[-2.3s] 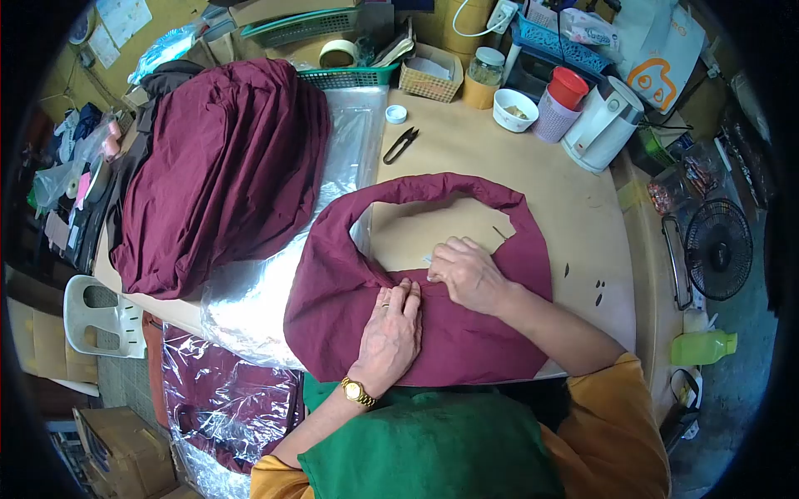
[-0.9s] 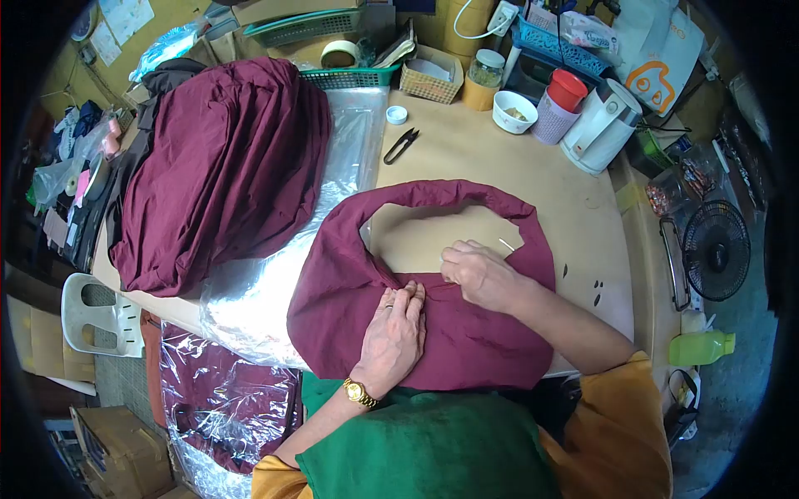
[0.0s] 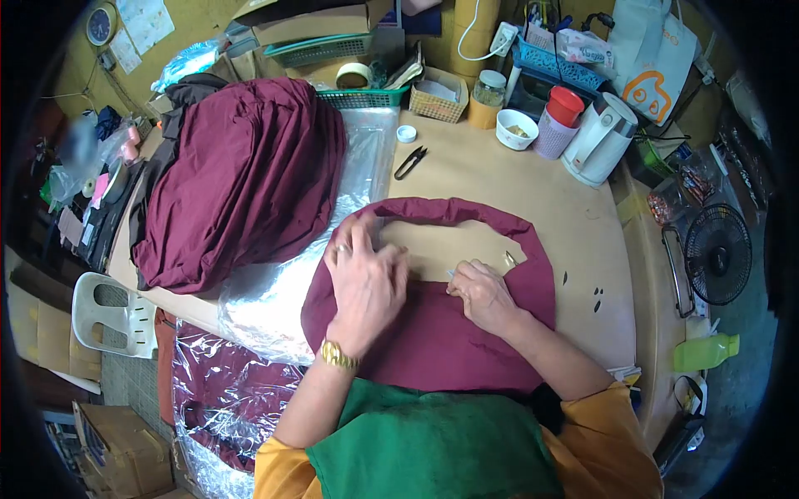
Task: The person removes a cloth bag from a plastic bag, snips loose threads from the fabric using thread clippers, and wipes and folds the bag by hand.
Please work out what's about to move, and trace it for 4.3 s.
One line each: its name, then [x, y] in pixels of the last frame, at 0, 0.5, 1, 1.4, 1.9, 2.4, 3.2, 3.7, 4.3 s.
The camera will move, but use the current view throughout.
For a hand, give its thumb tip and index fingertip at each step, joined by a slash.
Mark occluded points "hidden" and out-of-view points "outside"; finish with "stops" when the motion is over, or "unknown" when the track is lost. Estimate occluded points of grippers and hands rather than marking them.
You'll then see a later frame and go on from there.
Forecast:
maroon cloth shoulder bag: [427, 334] [441, 344] [453, 346] [450, 346] [449, 351] [426, 336] [402, 332] stops
small white wiping cloth: [452, 272] [416, 229] [390, 270] [384, 274] [414, 269] [462, 260] [464, 214] [473, 235] [465, 242]
left hand: [398, 259]/[397, 249] [391, 271]/[395, 248] [397, 295]/[384, 255] [389, 298]/[379, 252] [397, 291]/[378, 251] [353, 259]/[348, 229] [469, 289]/[459, 286] [468, 287]/[460, 286] [462, 295]/[461, 281]
right hand: [460, 292]/[458, 294] [418, 224]/[418, 226] [398, 266]/[397, 263] [387, 271]/[390, 268] [414, 268]/[417, 269] [470, 259]/[470, 258] [476, 197]/[476, 197] [480, 236]/[480, 239] [470, 241]/[472, 245]

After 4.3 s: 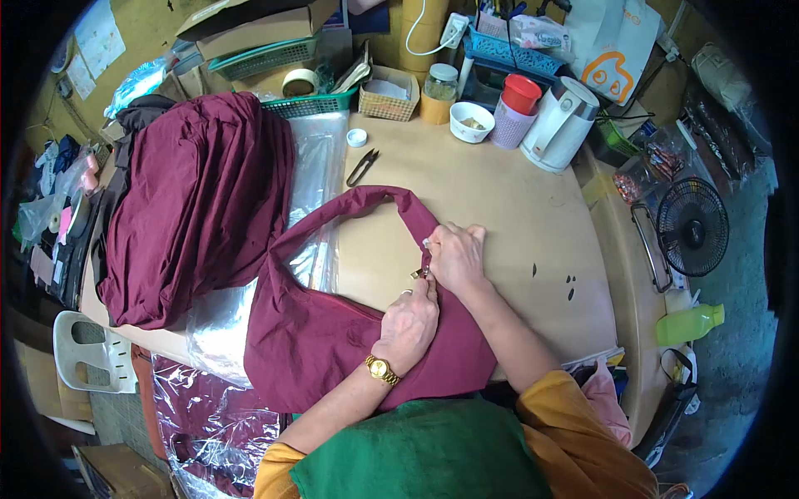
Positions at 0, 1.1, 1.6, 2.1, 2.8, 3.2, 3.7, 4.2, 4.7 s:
maroon cloth shoulder bag: [370, 347] [379, 330] [404, 313] [408, 314] [431, 317] [430, 316] [420, 308] [419, 299] [421, 329]
small white wiping cloth: [427, 243] [411, 147] [401, 141] stops
left hand: [428, 300]/[425, 286] [436, 268]/[434, 253] [395, 250]/[395, 231] [299, 228]/[294, 217] [327, 264]/[318, 216] [359, 392]/[348, 337] [325, 353]/[320, 343] [388, 358]/[398, 340] [347, 327]/[348, 315]
right hand: [430, 244]/[433, 248] [431, 169]/[443, 157] [435, 298]/[451, 255] [473, 220]/[480, 209] [509, 219]/[521, 192] [517, 335]/[519, 288] [534, 313]/[522, 303] [445, 345]/[439, 331] [510, 302]/[513, 279]

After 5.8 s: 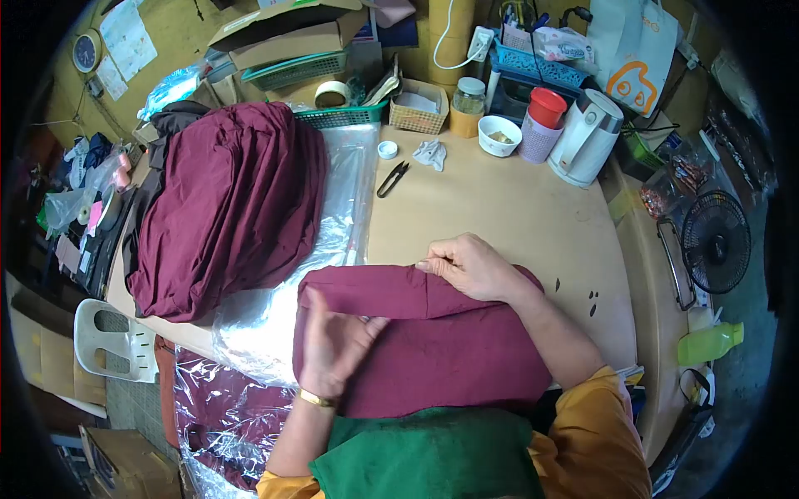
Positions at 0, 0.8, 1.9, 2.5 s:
maroon cloth shoulder bag: [422, 352] [427, 349] [428, 343] [446, 341]
left hand: [322, 285]/[363, 270] [435, 311]/[427, 289] [483, 245]/[491, 235] [497, 269]/[505, 266]
right hand: [427, 275]/[438, 278] [445, 249]/[460, 210] [513, 245]/[509, 245] [495, 244]/[485, 256]

